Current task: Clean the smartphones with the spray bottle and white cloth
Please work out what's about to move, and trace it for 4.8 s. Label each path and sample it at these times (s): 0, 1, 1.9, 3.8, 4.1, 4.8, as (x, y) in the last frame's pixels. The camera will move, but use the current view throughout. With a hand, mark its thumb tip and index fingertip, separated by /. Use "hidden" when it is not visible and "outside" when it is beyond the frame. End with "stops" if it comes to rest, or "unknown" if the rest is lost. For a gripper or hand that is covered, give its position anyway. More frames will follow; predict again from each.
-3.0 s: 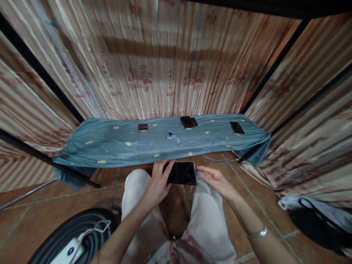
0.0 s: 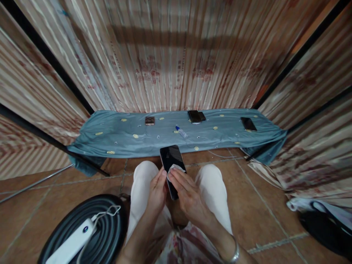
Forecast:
black smartphone: (173, 167) (178, 160) (180, 151) (196, 124) (198, 121) (197, 118)
white cloth: (174, 172) (200, 182) (188, 172) (195, 143) (195, 140) (196, 132)
left hand: (167, 170)/(171, 165) (170, 157)/(172, 152) unknown
right hand: (180, 187)/(168, 173) (193, 177)/(193, 167) (180, 171)/(188, 156) (195, 135)/(200, 135) (196, 131)/(204, 131) (196, 126)/(204, 126)

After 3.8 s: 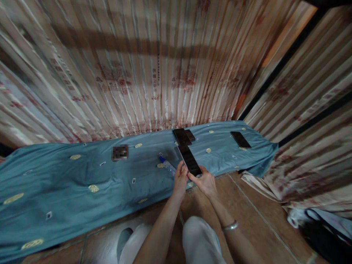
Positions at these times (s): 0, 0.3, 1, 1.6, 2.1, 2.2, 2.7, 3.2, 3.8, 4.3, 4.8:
black smartphone: (190, 160) (190, 154) (188, 146) (184, 139) stops
white cloth: (190, 184) (189, 177) (188, 163) hidden hidden hidden (192, 150) (177, 174) (158, 182) (151, 187) (159, 184)
left hand: (187, 166)/(184, 160) (189, 162)/(188, 158) (189, 166)/(185, 160) (186, 168)/(183, 164) (186, 169)/(182, 165) (186, 169)/(183, 165) (185, 174)/(183, 170) (177, 178)/(174, 171) (153, 185)/(152, 180) (149, 183)/(147, 182) (152, 181)/(154, 179)
right hand: (189, 173)/(195, 169) (189, 164)/(198, 160) (187, 155)/(196, 153) (182, 145)/(192, 144) (179, 144)/(190, 141) (179, 144)/(190, 141) (186, 149)/(194, 145) (176, 170)/(174, 163) (160, 176)/(154, 170) (152, 182)/(151, 173) (164, 182)/(163, 177)

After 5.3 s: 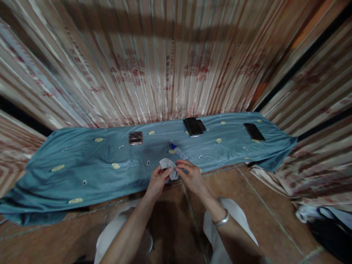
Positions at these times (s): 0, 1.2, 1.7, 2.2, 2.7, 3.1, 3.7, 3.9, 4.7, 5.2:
white cloth: (169, 168) (175, 185) (182, 177) (178, 179) (168, 173) (176, 190) (166, 172) (162, 168) (167, 166) (170, 164)
clear spray bottle with blue cap: (179, 152) (179, 152) (179, 152) (179, 152) (179, 152) (179, 152) (179, 152) (177, 149) (183, 170) (183, 169)
left hand: (174, 168)/(171, 165) (172, 174)/(171, 164) (173, 177)/(175, 166) (172, 177)/(174, 177) (167, 174)/(168, 176) (173, 183)/(170, 188) (160, 169)/(161, 171) (156, 166)/(158, 166) (167, 160)/(170, 162) (164, 162)/(170, 161)
right hand: (177, 168)/(174, 168) (182, 181)/(179, 179) (188, 169)/(186, 167) (184, 169)/(185, 158) (173, 185)/(170, 184) (176, 181)/(171, 177) (179, 153)/(176, 151) (171, 151)/(172, 148) (179, 161)/(170, 154) (175, 168)/(171, 155)

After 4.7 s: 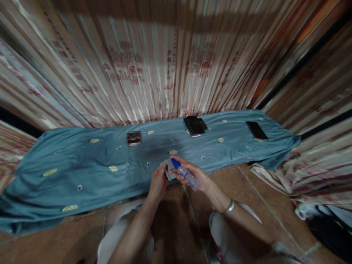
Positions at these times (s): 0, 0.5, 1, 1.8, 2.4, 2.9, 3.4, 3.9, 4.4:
white cloth: (169, 169) (171, 167) (170, 170) (164, 168) (165, 176) (182, 176) (188, 175) (192, 175) outside
clear spray bottle with blue cap: (185, 173) (185, 172) (182, 171) (182, 156) stops
brown checkered flip phone: (134, 138) (134, 138) (134, 138) (134, 138) (134, 138) (134, 138) (132, 137) (159, 183) outside
left hand: (168, 163)/(171, 165) (165, 164)/(171, 163) (167, 165)/(172, 165) (156, 165)/(161, 162) (159, 168)/(162, 166) (143, 144)/(124, 135) (139, 139)/(126, 132) (148, 189)/(158, 173) outside
right hand: (181, 165)/(171, 156) (177, 171)/(173, 157) (177, 173)/(171, 163) (180, 160)/(179, 145) (168, 172)/(164, 173) (185, 171)/(182, 175) (193, 170)/(191, 175) (199, 172)/(191, 164) outside

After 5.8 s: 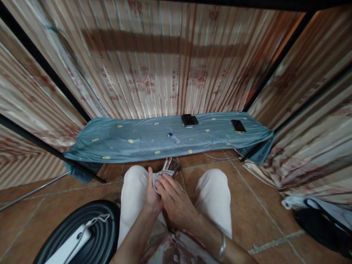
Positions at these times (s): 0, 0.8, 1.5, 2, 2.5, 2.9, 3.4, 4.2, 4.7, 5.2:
white cloth: (161, 177) (163, 170) (164, 164) (181, 169) (177, 167) (175, 166) (171, 166) (161, 184) (161, 172) (160, 176)
brown checkered flip phone: (170, 169) (169, 168) (166, 180) (170, 178) (170, 177) (175, 179) (172, 184) (162, 176) (162, 184) (159, 176)
left hand: (153, 168)/(167, 176) (158, 172)/(168, 170) (159, 174)/(167, 170) (160, 171)/(173, 171) (176, 185)/(166, 166) (175, 187)/(172, 171) (169, 178)/(173, 173) (153, 175)/(168, 173) (156, 177)/(168, 173) (153, 176)/(163, 173)
right hand: (166, 199)/(155, 184) (154, 203)/(158, 174) (173, 172)/(164, 159) (179, 170)/(175, 163) (178, 169)/(172, 164) (180, 165)/(172, 166) (175, 179)/(171, 163) (169, 202)/(161, 188) (160, 196)/(160, 172) (153, 208)/(157, 180)

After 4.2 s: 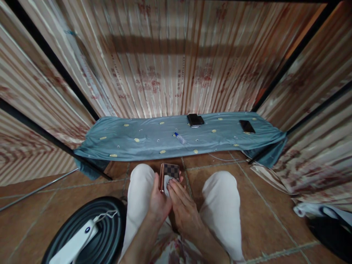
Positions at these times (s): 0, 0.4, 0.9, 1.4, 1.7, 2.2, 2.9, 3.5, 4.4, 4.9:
white cloth: (168, 183) (168, 171) (167, 174) (168, 184) (165, 187) (169, 181) (182, 176) (181, 172) (170, 188) (166, 186)
brown checkered flip phone: (170, 175) (170, 183) (166, 175) (162, 174) (164, 175) (169, 181) (175, 189) (172, 187) (166, 175) (165, 173)
left hand: (159, 173)/(175, 172) (164, 176)/(175, 172) (160, 174)/(170, 172) stops
right hand: (176, 202)/(168, 187) (167, 195)/(168, 171) (160, 206)/(165, 178) (164, 209)/(166, 185) (162, 212)/(164, 186) (162, 215)/(167, 183) (185, 180)/(176, 172) (183, 181)/(181, 167) (172, 206)/(172, 186) (175, 200)/(168, 184)

